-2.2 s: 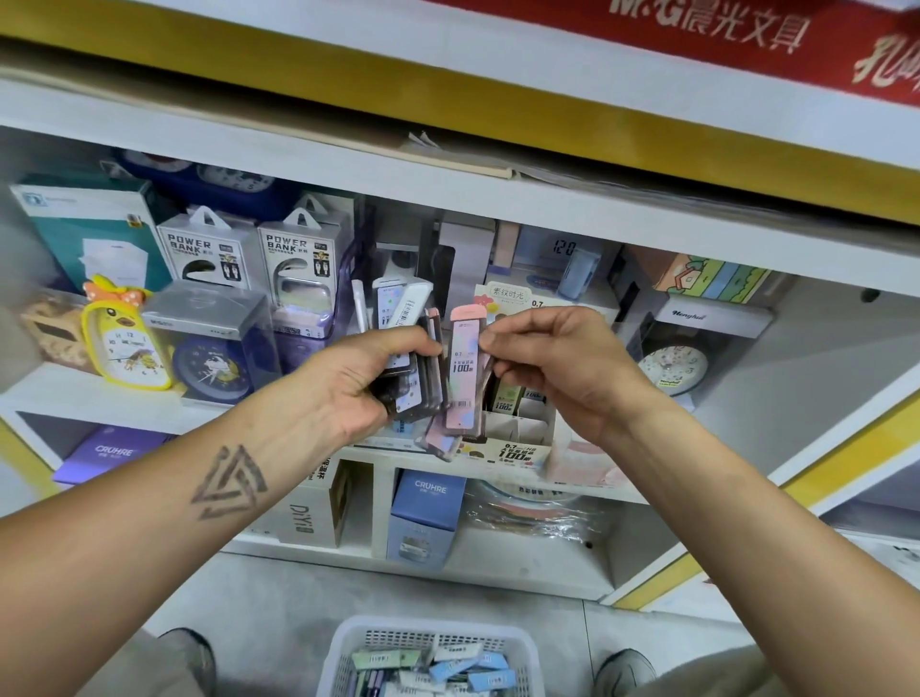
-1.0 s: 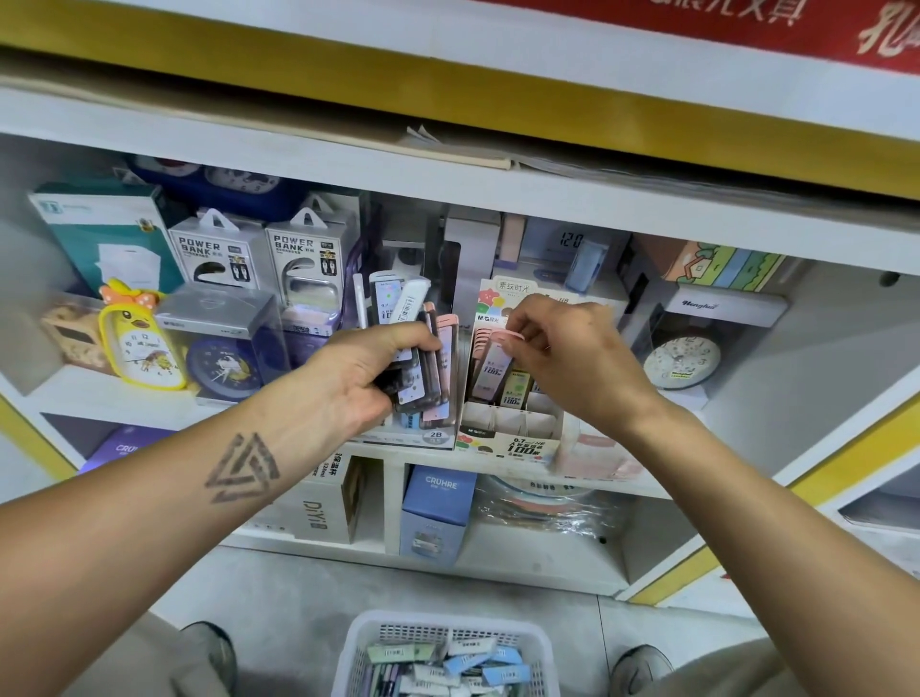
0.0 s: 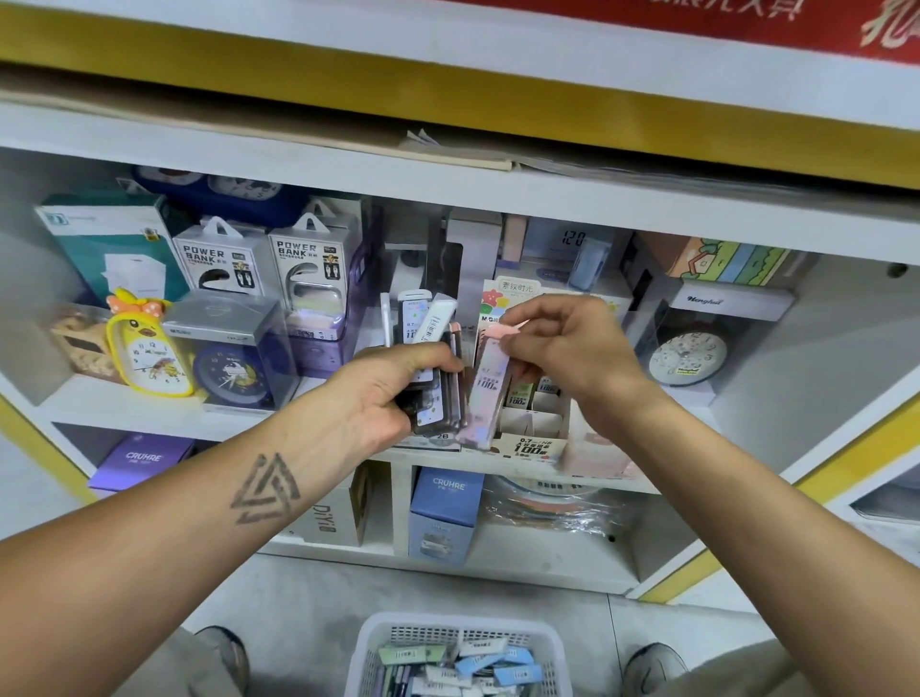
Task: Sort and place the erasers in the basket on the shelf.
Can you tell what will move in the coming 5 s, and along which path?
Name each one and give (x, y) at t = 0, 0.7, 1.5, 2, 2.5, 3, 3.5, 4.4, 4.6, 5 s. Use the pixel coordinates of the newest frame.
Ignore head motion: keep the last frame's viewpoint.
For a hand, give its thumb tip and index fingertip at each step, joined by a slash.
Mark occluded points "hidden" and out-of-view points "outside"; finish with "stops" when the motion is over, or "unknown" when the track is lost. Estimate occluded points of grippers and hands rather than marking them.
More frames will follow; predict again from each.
bunch of lead cases and erasers: (428, 368) (431, 370) (426, 370) (450, 379) (427, 363) (464, 379) (468, 382) (483, 405) (486, 407) (491, 407)
pink-capped lead case: (454, 377) (458, 383) (490, 400) (488, 401) (487, 402) hidden hidden hidden hidden hidden
white-capped lead case: hidden hidden hidden (479, 397) (544, 377) (569, 358) (565, 370) hidden hidden hidden
white-capped lead case: (415, 328) (422, 331) (419, 332) (447, 339) (427, 331) (465, 343) (469, 343) (488, 368) (495, 368) (505, 366)
white eraser: (436, 320) (441, 325) (438, 324) (463, 332) (444, 321) (484, 334) (488, 337) (506, 367) (515, 369) (512, 355)
left hand: (462, 378)/(461, 357) (466, 387)/(466, 365) (460, 388)/(461, 371) (481, 401)/(497, 375) (468, 383)/(465, 370) (502, 402)/(504, 386) (502, 407)/(507, 394) (522, 440)/(524, 417) (526, 435)/(533, 412) (542, 393)/(534, 404)
right hand: (506, 341)/(507, 330) (495, 349)/(491, 348) (509, 370)/(503, 363) (491, 357)/(489, 346) (577, 332)/(566, 323) (583, 327)/(580, 322) (573, 339)/(571, 326) (514, 330)/(511, 342) (518, 335)/(522, 344) (532, 323)/(532, 332)

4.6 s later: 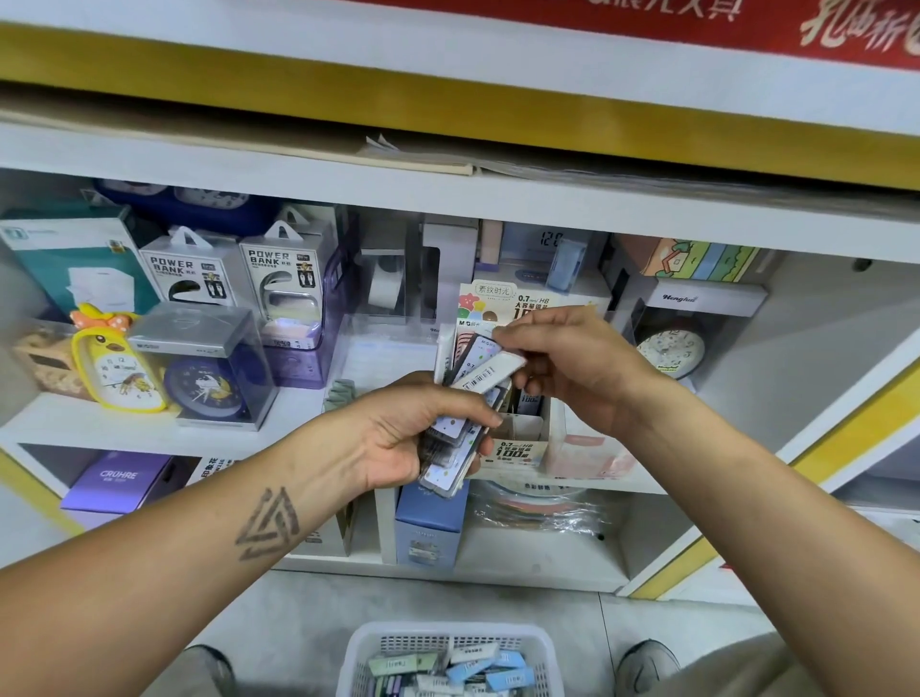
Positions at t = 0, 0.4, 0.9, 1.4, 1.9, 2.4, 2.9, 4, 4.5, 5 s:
bunch of lead cases and erasers: (460, 414) (465, 413) (458, 414) (459, 406) (453, 395) (447, 391) (461, 399) (448, 399) (428, 396) (408, 395)
white-capped lead case: (469, 374) (479, 372) (528, 335) (536, 385) hidden hidden hidden hidden hidden hidden
white-capped lead case: (451, 450) (456, 446) (461, 433) (467, 425) (471, 415) (541, 379) (535, 398) hidden hidden hidden
white-capped lead case: hidden hidden (458, 398) (462, 387) (455, 381) (451, 384) (475, 392) (535, 392) stops
yellow-capped lead case: hidden hidden hidden hidden hidden (439, 432) (451, 443) (457, 409) (451, 391) (519, 388)
white eraser: (489, 374) (485, 360) (466, 352) (455, 351) (445, 345) (440, 345) (464, 347) (449, 350) (433, 347) (416, 348)
white eraser: hidden hidden hidden (422, 345) (415, 336) (409, 336) (430, 341) (419, 338) (399, 335) (387, 333)
white eraser: hidden hidden hidden hidden hidden hidden hidden hidden (434, 439) (405, 437)
left hand: (501, 440)/(507, 417) (516, 397)/(508, 409) (490, 364)/(496, 399) (487, 370)/(495, 389) (476, 358)/(489, 372) (472, 359)/(486, 383) (493, 366)/(501, 392) (480, 368)/(493, 393) (461, 365)/(479, 387) (441, 368)/(448, 387)
right hand: (492, 339)/(496, 348) (506, 327)/(506, 336) (570, 298)/(565, 309) (558, 344)/(554, 351) (495, 368)/(497, 357) (545, 352)/(535, 334) (493, 349)/(499, 346) (536, 356)/(537, 359) (499, 362)/(489, 349) (519, 351)/(518, 335)

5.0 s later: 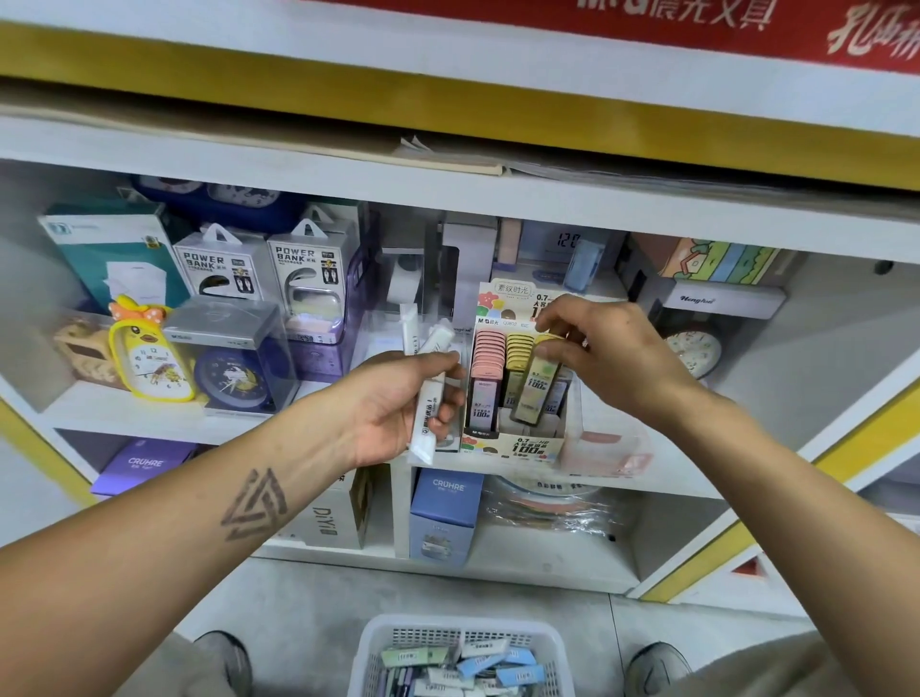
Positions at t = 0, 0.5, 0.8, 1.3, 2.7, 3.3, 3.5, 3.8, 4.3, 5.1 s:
bunch of lead cases and erasers: (428, 388) (442, 394) (447, 398) (433, 395) (330, 354) (298, 381) (292, 382) (305, 392) (286, 403) (293, 416)
yellow-capped lead case: (536, 384) (522, 380) (518, 398) (516, 405) hidden hidden hidden hidden hidden hidden
white eraser: (437, 342) (459, 351) (468, 354) (484, 363) (423, 354) (386, 389) (386, 390) hidden hidden hidden
white eraser: hidden hidden hidden hidden (342, 315) (318, 349) (313, 350) (338, 357) (375, 360) (381, 387)
white eraser: (410, 328) (427, 331) (437, 334) (434, 326) (312, 288) (283, 315) (277, 317) (295, 320) (280, 324) (300, 341)
white eraser: (425, 428) (434, 437) (439, 441) (424, 435) (325, 392) (290, 419) (284, 421) (300, 427) (285, 430) (289, 444)
left hand: (461, 362)/(467, 380) (484, 377)/(494, 389) (495, 382)/(498, 395) (481, 347)/(486, 391) (352, 326)/(362, 341) (324, 351)/(343, 368) (320, 354)/(342, 371) (334, 364)/(366, 380) (330, 375)/(347, 392) (340, 403)/(350, 407)
right hand: (537, 347)/(536, 332) (523, 346)/(525, 336) (522, 348)/(520, 351) (506, 348)/(512, 341) (440, 346)/(432, 330) (391, 369)/(385, 365) (393, 377)/(379, 374) (362, 344)/(350, 338) (400, 330)/(399, 325) (384, 370)/(362, 360)

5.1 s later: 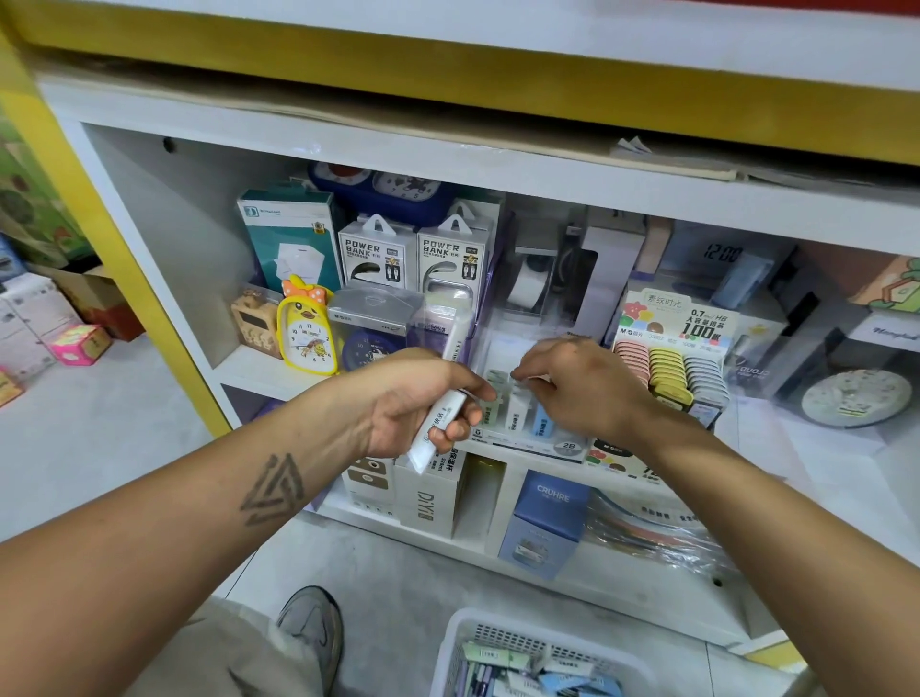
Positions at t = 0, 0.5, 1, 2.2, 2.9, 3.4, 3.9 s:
white eraser: (456, 333) (518, 349) (532, 361) hidden hidden hidden hidden
white eraser: (436, 431) (448, 433) (464, 406) (519, 357) (513, 330) (537, 353) (522, 378)
left hand: (487, 399)/(495, 405) (478, 418)/(493, 408) (462, 399)/(476, 388) (493, 389)/(501, 357) (515, 330)/(505, 322) (484, 410)/(509, 381) (469, 419)/(505, 391)
right hand: (524, 371)/(502, 358) (542, 339)/(531, 323) (540, 361)/(539, 343) (540, 342)/(536, 329) (533, 338)/(536, 317) (553, 334)/(548, 326) (551, 366)/(512, 341)

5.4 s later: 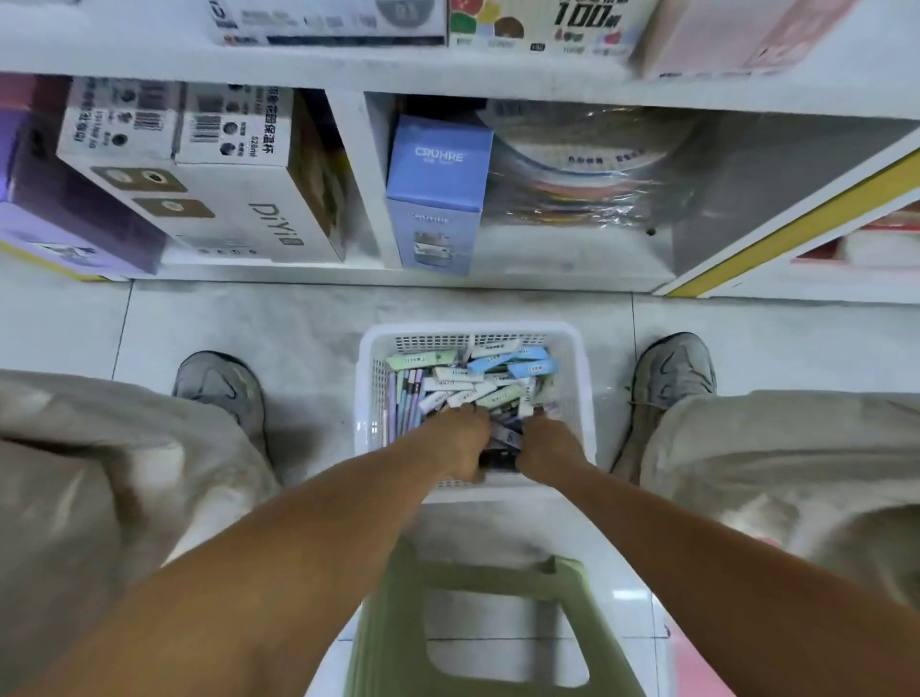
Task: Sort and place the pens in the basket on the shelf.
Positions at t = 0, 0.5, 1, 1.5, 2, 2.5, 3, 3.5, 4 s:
bunch of pens: (500, 438) (500, 434) (489, 449) (489, 458) (472, 448) (458, 397) (533, 183) outside outside
pale pen: hidden hidden hidden hidden hidden (533, 368) outside outside outside
left hand: (472, 476)/(474, 426) (461, 467)/(480, 412) (448, 474)/(471, 416) (449, 486)/(472, 446) (446, 484)/(460, 457) (469, 433)/(488, 414) (582, 281)/(622, 233) outside outside
right hand: (524, 458)/(528, 436) (490, 456)/(498, 433) (511, 472)/(488, 440) (518, 460)/(505, 440) (534, 447)/(532, 456) (600, 359)/(593, 359) outside unknown

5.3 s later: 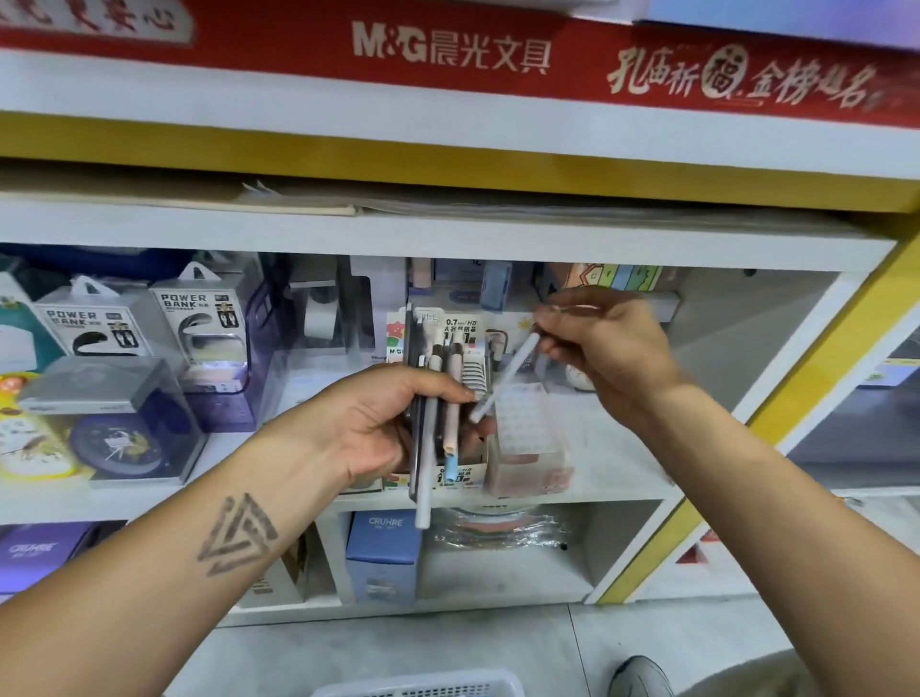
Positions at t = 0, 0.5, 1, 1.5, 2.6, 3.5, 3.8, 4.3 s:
bunch of pens: (433, 414) (438, 401) (439, 406) (452, 420) (443, 405) (454, 409) (431, 399) (430, 401)
pale pen: (506, 374) (524, 368) (506, 368) hidden (512, 367) stops
pale pink pen: (453, 402) (458, 390) (461, 392) (476, 412) (520, 367) (522, 366) (524, 366) hidden
pale pen: hidden hidden hidden hidden (465, 394) (488, 401) (543, 365) (521, 373)
left hand: (474, 418)/(484, 417) (478, 399)/(476, 399) (484, 403)/(484, 404) (500, 421)/(499, 413) (482, 407)/(487, 408) (499, 410)/(512, 408) (466, 392)/(471, 394) (466, 392)/(471, 394)
right hand: (539, 321)/(545, 314) (543, 332)/(543, 340) (518, 344)/(514, 350) (479, 342)/(486, 337) (537, 340)/(521, 334) (512, 345)/(511, 337) (580, 319)/(578, 310) (536, 341)/(537, 347)

